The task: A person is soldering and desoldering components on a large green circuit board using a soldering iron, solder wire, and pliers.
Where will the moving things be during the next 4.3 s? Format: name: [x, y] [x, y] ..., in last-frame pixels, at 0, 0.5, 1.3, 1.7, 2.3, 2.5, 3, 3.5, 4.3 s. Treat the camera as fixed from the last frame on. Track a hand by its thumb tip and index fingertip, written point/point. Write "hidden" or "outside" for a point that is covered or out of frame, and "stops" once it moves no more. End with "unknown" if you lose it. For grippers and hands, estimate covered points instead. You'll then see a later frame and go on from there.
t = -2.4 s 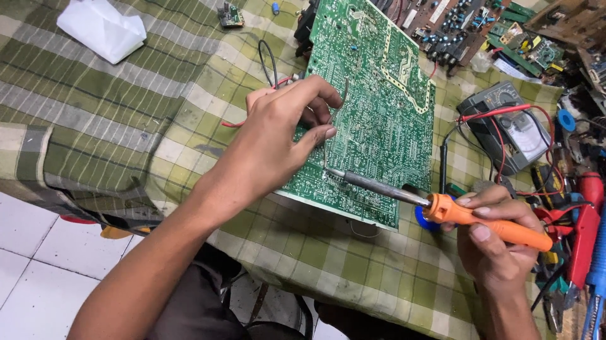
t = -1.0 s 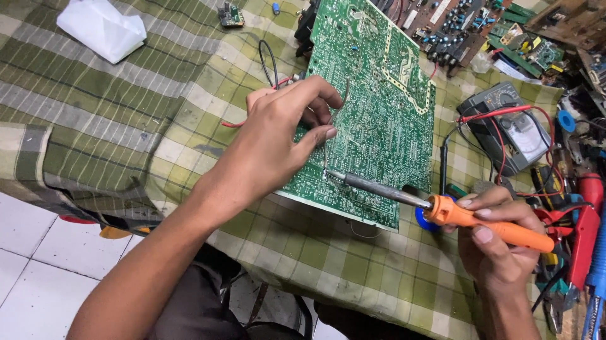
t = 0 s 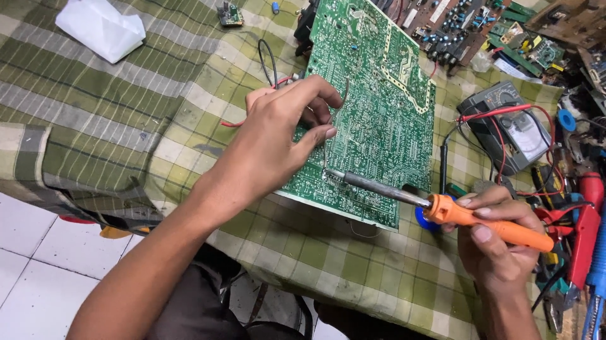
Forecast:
orange soldering iron: [445, 210] [447, 210] [448, 210] [461, 210] [463, 210] [464, 210] [454, 211] [445, 210] [444, 210]
right hand: [479, 231]/[482, 215] [479, 230]/[482, 217] [482, 232]/[485, 216] [499, 231]/[499, 218] [502, 231]/[501, 218] [501, 230]/[502, 219] [490, 232]/[492, 217] [479, 229]/[480, 215] [481, 231]/[482, 217]

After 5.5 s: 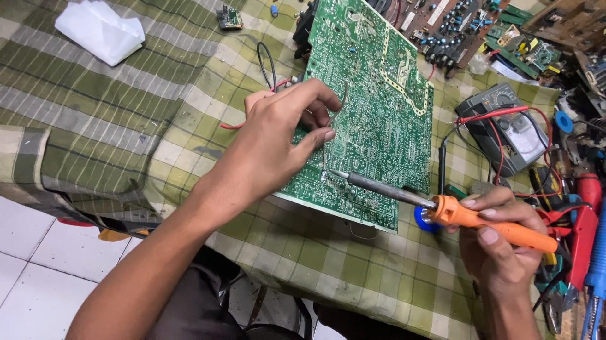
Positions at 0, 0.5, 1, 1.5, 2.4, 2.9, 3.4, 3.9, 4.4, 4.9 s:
orange soldering iron: [449, 211] [439, 210] [437, 211] [450, 211] [506, 211] [565, 200] outside outside outside outside
short piece of thin wire: [330, 128] [331, 128] [331, 129] [331, 128] [330, 128] [337, 130] [344, 132] [340, 129] [333, 133] [353, 133]
left hand: [337, 141]/[337, 114] [335, 141]/[339, 115] [336, 140]/[339, 115] [336, 141]/[337, 115] [337, 143]/[338, 116] [342, 144]/[346, 121] [345, 144]/[345, 124] [339, 138]/[340, 125] [337, 133]/[338, 123] [358, 136]/[354, 121]
right hand: [486, 230]/[486, 217] [476, 232]/[475, 217] [475, 233]/[473, 217] [489, 234]/[489, 217] [554, 240]/[556, 226] outside outside outside outside outside

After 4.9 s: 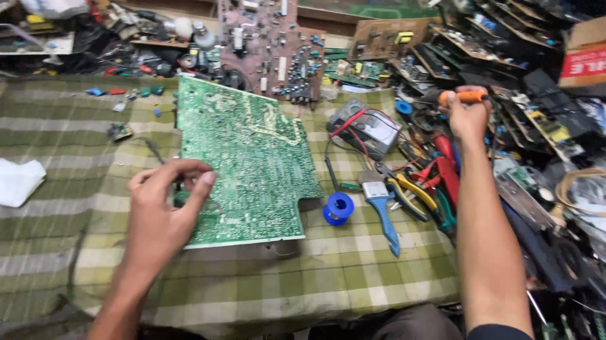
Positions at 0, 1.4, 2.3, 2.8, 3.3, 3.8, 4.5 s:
yellow and black cutting pliers: [403, 189] [403, 189] [399, 180] [379, 155] [289, 191] [280, 197] [280, 198]
short piece of thin wire: [211, 179] hidden hidden hidden [220, 185] [228, 190] [230, 191]
blue solder spool: [338, 209] [333, 206] [337, 184] stops
left hand: [214, 180]/[210, 171] [233, 182]/[231, 177] [212, 193]/[210, 187] [205, 189]/[207, 180] [218, 190]/[218, 185] [230, 196]/[230, 193] [234, 200]/[231, 193]
right hand: [451, 93]/[460, 90] [330, 218]/[333, 194] [401, 203]/[391, 181] [357, 178]/[382, 158] [282, 212]/[301, 206] [275, 218]/[294, 206] [274, 220]/[294, 205]

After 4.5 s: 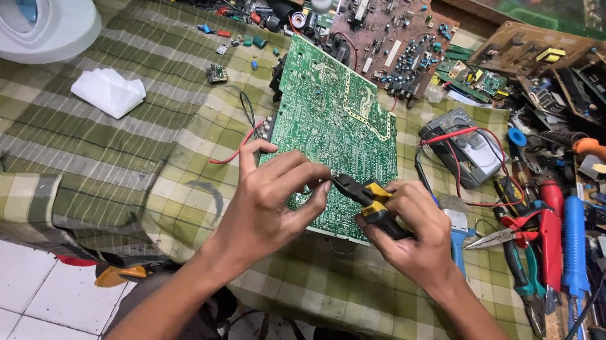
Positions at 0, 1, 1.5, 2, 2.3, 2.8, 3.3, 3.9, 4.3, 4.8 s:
right hand: [359, 222]/[386, 214] [357, 222]/[386, 215] [361, 216]/[389, 219] [367, 219]/[378, 189] [374, 218]/[380, 193] [366, 217]/[381, 210] [356, 221]/[372, 213] [355, 222]/[369, 216] [354, 222]/[367, 218] [368, 208]/[396, 228]

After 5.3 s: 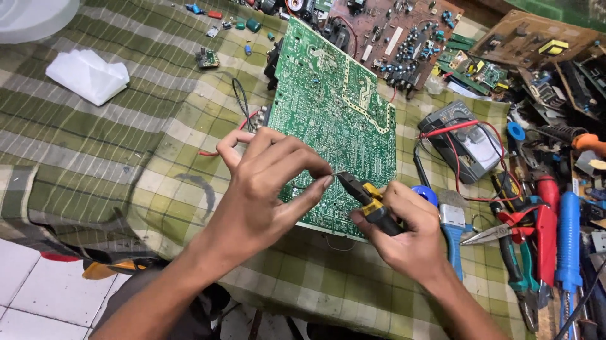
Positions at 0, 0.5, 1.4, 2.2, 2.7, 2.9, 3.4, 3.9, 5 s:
yellow and black cutting pliers: [370, 200] [371, 200] [368, 209] [446, 180] [441, 177] [449, 179] [453, 186] stops
short piece of thin wire: [334, 174] [335, 172] [331, 173] hidden hidden hidden [360, 210] [362, 214] [353, 216]
left hand: [333, 184]/[328, 171] [333, 185]/[327, 176] [323, 172]/[321, 177] [331, 182]/[317, 176] [315, 190]/[336, 181] [330, 199]/[332, 197] [347, 203]/[349, 208] [348, 206]/[351, 209] [315, 198]/[340, 214]
right hand: [353, 212]/[389, 227] [354, 223]/[381, 225] [371, 227]/[363, 242] [435, 195]/[452, 224] [433, 180]/[455, 189] [431, 173]/[442, 168] [365, 209]/[372, 208] [362, 221]/[376, 208] [359, 224]/[359, 226]

